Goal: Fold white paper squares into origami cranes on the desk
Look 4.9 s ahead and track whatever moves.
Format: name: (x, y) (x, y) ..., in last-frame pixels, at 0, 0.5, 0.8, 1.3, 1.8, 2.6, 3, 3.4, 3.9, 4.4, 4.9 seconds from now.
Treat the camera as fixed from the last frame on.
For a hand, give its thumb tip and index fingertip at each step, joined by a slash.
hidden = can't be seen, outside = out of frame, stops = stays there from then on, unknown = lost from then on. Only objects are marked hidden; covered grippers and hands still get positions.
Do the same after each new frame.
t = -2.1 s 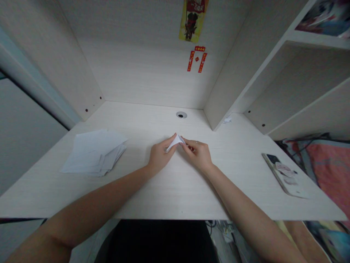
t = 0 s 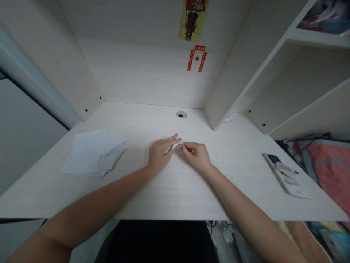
left hand: (179, 147)/(182, 140) (179, 147)/(183, 143) (179, 148)/(183, 143) (179, 148)/(183, 144) (181, 151)/(183, 139) (172, 143)/(174, 133) (173, 143)/(175, 133) (174, 143)/(174, 134) (177, 147)/(179, 139) (180, 148)/(181, 139) (179, 145)/(179, 142)
right hand: (182, 146)/(179, 150) (181, 146)/(181, 154) (181, 146)/(180, 153) (181, 146)/(180, 154) (181, 145)/(183, 155) (179, 146)/(173, 152) (178, 145)/(174, 153) (178, 147)/(176, 155) (182, 147)/(179, 141) stops

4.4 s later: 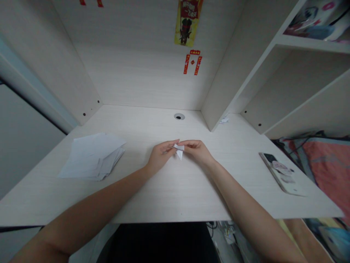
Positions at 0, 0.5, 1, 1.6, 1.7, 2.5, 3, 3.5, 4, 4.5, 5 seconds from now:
left hand: (178, 150)/(179, 141) (177, 146)/(177, 144) (176, 147)/(176, 144) (176, 147)/(175, 148) (177, 148)/(175, 147) (176, 147)/(174, 143) (176, 147)/(177, 145) (176, 146)/(176, 147) (176, 146)/(176, 146) (175, 145)/(176, 148) (173, 143)/(175, 144)
right hand: (181, 148)/(178, 145) (180, 148)/(178, 145) (180, 147)/(180, 145) (180, 149)/(179, 146) (180, 148)/(180, 145) (179, 148)/(179, 145) (180, 146)/(177, 142) (178, 148)/(175, 144) (176, 151)/(178, 158) (175, 154)/(177, 159) (175, 155)/(176, 159)

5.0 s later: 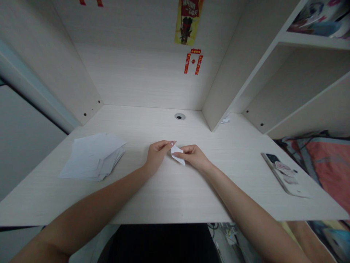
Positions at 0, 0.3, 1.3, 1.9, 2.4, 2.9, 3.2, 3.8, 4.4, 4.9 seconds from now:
folded white origami paper: (177, 153) (177, 153) (177, 152) (177, 152) (179, 147) (179, 145) (178, 144) (176, 145) (175, 140) (174, 140)
right hand: (175, 155)/(177, 159) (175, 155)/(177, 160) (175, 154)/(184, 160) (175, 154)/(179, 160) (181, 145)/(180, 152) (183, 142)/(182, 152) (181, 143)/(180, 151) (179, 145)/(177, 153) (180, 147)/(176, 139) (179, 148)/(177, 139)

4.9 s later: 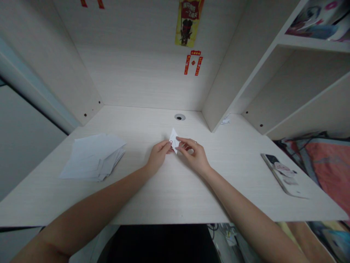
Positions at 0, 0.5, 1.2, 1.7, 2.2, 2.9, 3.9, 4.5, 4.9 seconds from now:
left hand: (173, 142)/(176, 147) (173, 143)/(176, 146) (173, 142)/(176, 146) (173, 142)/(176, 147) (171, 140)/(175, 143) (170, 140)/(172, 142) (170, 140)/(172, 140) (170, 140)/(172, 138) (176, 145)/(171, 132)
right hand: (179, 149)/(177, 139) (179, 148)/(180, 143) (180, 148)/(176, 145) (181, 150)/(172, 151) (178, 152)/(177, 149) (180, 151)/(177, 150) (181, 151)/(176, 149) (180, 151)/(176, 150) (179, 153)/(178, 153)

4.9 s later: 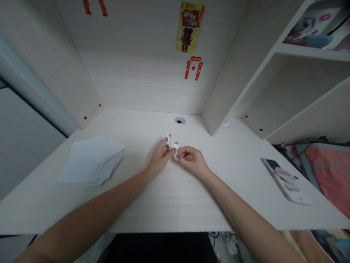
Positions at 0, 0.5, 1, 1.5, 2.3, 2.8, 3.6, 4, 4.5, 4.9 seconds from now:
left hand: (176, 149)/(172, 136) (177, 150)/(170, 137) (179, 152)/(174, 139) (181, 154)/(177, 142) (182, 155)/(179, 142) (177, 150)/(171, 136) (181, 157)/(177, 142) (179, 154)/(176, 141) (176, 153)/(175, 143) (173, 154)/(175, 145)
right hand: (180, 157)/(178, 157) (184, 152)/(183, 151) (183, 152)/(182, 147) (185, 151)/(185, 150) (186, 150)/(184, 147) (185, 150)/(181, 146) (187, 150)/(181, 145) (186, 150)/(180, 143) (181, 154)/(177, 145) (179, 156)/(176, 148)

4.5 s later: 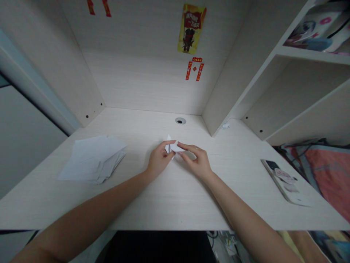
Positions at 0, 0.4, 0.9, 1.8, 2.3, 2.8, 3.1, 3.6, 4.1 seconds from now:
right hand: (181, 154)/(178, 144) (180, 155)/(176, 148) (181, 154)/(177, 149) (181, 156)/(177, 151) (181, 156)/(177, 152) (182, 157)/(177, 153) (180, 157)/(175, 151) (180, 155)/(181, 142) (183, 156)/(181, 150)

